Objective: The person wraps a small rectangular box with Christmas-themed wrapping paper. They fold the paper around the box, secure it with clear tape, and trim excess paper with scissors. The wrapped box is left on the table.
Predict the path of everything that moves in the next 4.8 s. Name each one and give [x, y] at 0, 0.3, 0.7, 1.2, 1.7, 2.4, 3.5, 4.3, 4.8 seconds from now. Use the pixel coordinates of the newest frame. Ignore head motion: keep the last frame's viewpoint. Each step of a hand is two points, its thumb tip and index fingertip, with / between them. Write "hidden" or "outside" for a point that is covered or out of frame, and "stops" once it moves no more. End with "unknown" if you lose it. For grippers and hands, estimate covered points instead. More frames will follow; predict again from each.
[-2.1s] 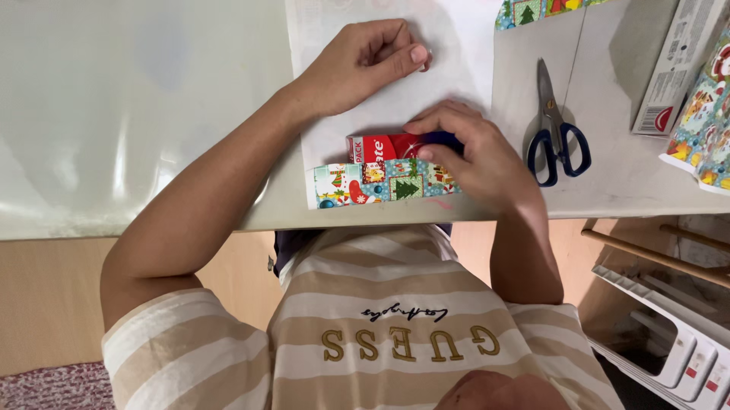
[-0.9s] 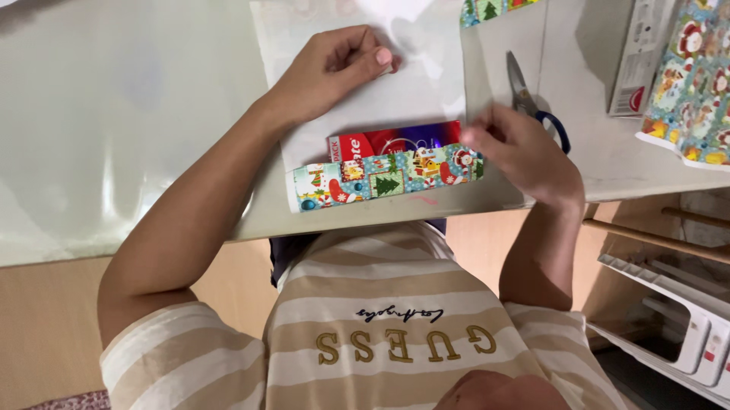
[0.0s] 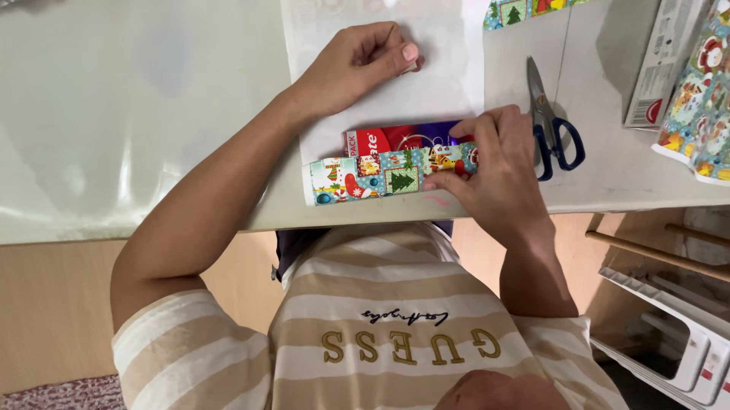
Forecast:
roll of clear tape: [411, 63] [408, 63] [421, 99] [426, 108] [426, 111] [427, 112] [423, 104] [423, 111] [424, 117]
left hand: [415, 54]/[385, 70] [412, 56]/[383, 72] [424, 85]/[401, 102] [430, 97]/[411, 116] [432, 101]/[413, 117] [436, 104]/[410, 115] [429, 95]/[409, 110] [430, 101]/[406, 114] [432, 107]/[415, 120]
right hand: [423, 185]/[458, 135] [429, 188]/[463, 147] [420, 174]/[447, 154] [423, 167]/[440, 159] [425, 169]/[437, 154] [423, 168]/[432, 168] [444, 195]/[459, 164] [440, 180]/[451, 172] [437, 173]/[451, 168]

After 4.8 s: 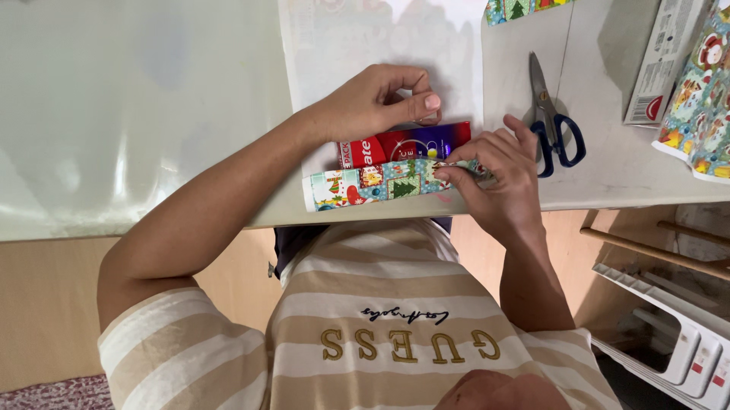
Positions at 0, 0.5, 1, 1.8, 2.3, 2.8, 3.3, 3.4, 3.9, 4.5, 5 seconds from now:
red and purple Colgate toothpaste box: [405, 147] [405, 147] [405, 147] [405, 147] [401, 147] [401, 139] [399, 137] [398, 137] [398, 131] [432, 117] hidden
Christmas wrapping paper sheet: [388, 105] [389, 106] [388, 106] [386, 106] [385, 108] [387, 94] [387, 92] [387, 92] [391, 85] [402, 131] [394, 147]
roll of clear tape: [428, 113] [428, 115] [427, 115] [426, 114] [425, 114] outside outside outside outside [491, 53] [476, 144]
left hand: [436, 103]/[418, 116] [435, 104]/[419, 118] [435, 105]/[422, 118] [433, 105]/[420, 119] [435, 104]/[415, 120] outside [395, 1]/outside [393, 3]/outside outside [445, 85]/[489, 60] [438, 157]/[479, 141]
right hand: [439, 170]/[454, 165] [435, 169]/[452, 164] [432, 167]/[453, 162] [445, 160]/[423, 161] [423, 174]/[405, 158] [408, 187]/[409, 158] [394, 191]/[406, 154] [392, 192]/[406, 153] [393, 187]/[405, 148] [395, 176]/[401, 139] [401, 173]/[410, 142]

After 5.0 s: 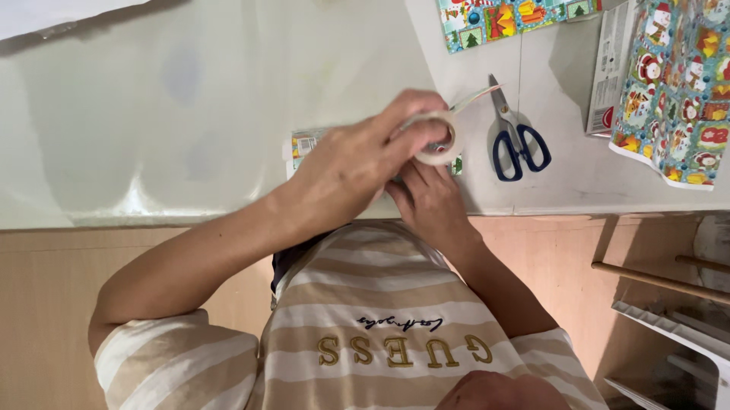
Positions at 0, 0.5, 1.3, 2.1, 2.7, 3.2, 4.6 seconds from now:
Christmas wrapping paper sheet: [376, 154] [372, 149] [372, 133] [373, 99] [382, 121] [380, 149] [379, 155]
roll of clear tape: [433, 137] [475, 99] [456, 115] outside [451, 9] [450, 96] [406, 188]
left hand: [406, 152]/[434, 132] [436, 125]/[470, 98] [412, 137]/[456, 105] [357, 37]/outside [383, 57]/[422, 14] [394, 137]/[443, 94] [381, 205]/[404, 176]
right hand: [389, 185]/[395, 156] [392, 182]/[390, 165] [396, 184]/[395, 163] [385, 178]/[388, 146] [387, 176]/[391, 144] [394, 181]/[393, 164] [408, 181]/[417, 175]

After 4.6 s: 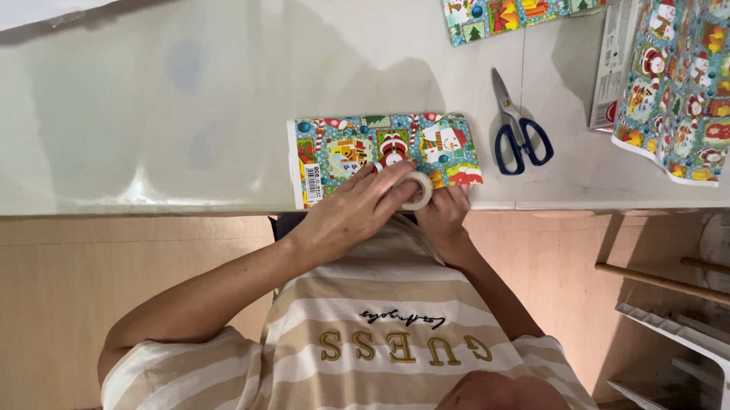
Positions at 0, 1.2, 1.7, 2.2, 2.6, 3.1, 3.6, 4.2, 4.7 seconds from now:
Christmas wrapping paper sheet: [383, 157] [385, 159] [381, 164] [378, 148] [378, 148] [376, 145] stops
roll of clear tape: [411, 190] [398, 174] [396, 175] [392, 160] [301, 141] [269, 120] [270, 118] [261, 117] [400, 89]
left hand: [385, 208]/[409, 179] [382, 188]/[397, 164] [371, 192]/[390, 164] [368, 181]/[384, 151] [345, 204]/[295, 135] [331, 164]/[273, 110] [323, 160]/[270, 107] [322, 160]/[253, 102] [378, 175]/[400, 86]
right hand: [412, 182]/[421, 177] [480, 148]/[492, 127] [467, 128]/[467, 128] [393, 193]/[403, 158] [408, 176]/[395, 164] [402, 169]/[397, 170] [399, 165]/[395, 169] [390, 163]/[395, 170] [391, 169]/[393, 170]

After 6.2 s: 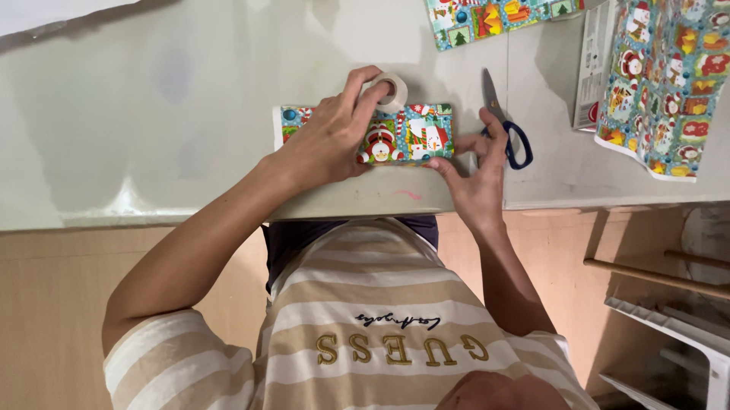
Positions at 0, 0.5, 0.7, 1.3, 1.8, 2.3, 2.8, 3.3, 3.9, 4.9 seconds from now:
Christmas wrapping paper sheet: [365, 136] [378, 141] [382, 146] [378, 123] [379, 120] stops
roll of clear tape: [387, 92] [386, 71] [386, 84] [379, 50] [379, 108] [390, 146] [388, 154] [364, 154] stops
left hand: [368, 162]/[388, 86] [370, 165]/[373, 62] [382, 160]/[375, 83] [383, 127]/[372, 42] [375, 139]/[377, 107] [375, 173]/[388, 150] [382, 181]/[376, 162] [372, 168]/[356, 150] [371, 130]/[348, 136] [368, 136]/[348, 137]
right hand: [427, 161]/[484, 111] [387, 178]/[395, 162] [395, 166]/[405, 151] [398, 128]/[401, 123] [409, 123]/[402, 121] [424, 115]/[416, 86] [403, 123]/[409, 129] [412, 120]/[415, 123] [409, 125]/[416, 128] [400, 127]/[418, 129]

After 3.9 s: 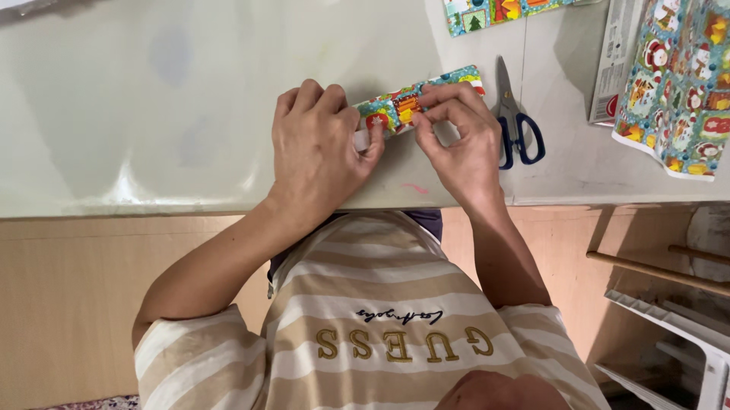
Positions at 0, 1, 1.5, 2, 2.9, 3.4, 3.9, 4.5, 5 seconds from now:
roll of clear tape: [359, 140] [365, 142] [364, 142] [361, 142] [336, 139] [339, 137] [338, 139] stops
blue-handled scissors: [510, 112] [510, 112] [510, 112] [510, 112] [517, 140] [387, 194] [378, 186] stops
right hand: [417, 117]/[424, 120] [407, 118]/[426, 121] [408, 117]/[429, 111] [386, 126]/[415, 105] [505, 173]/[523, 146] [442, 234]/[371, 204] [422, 224]/[356, 196] [416, 217]/[363, 196] [430, 215]/[359, 200]

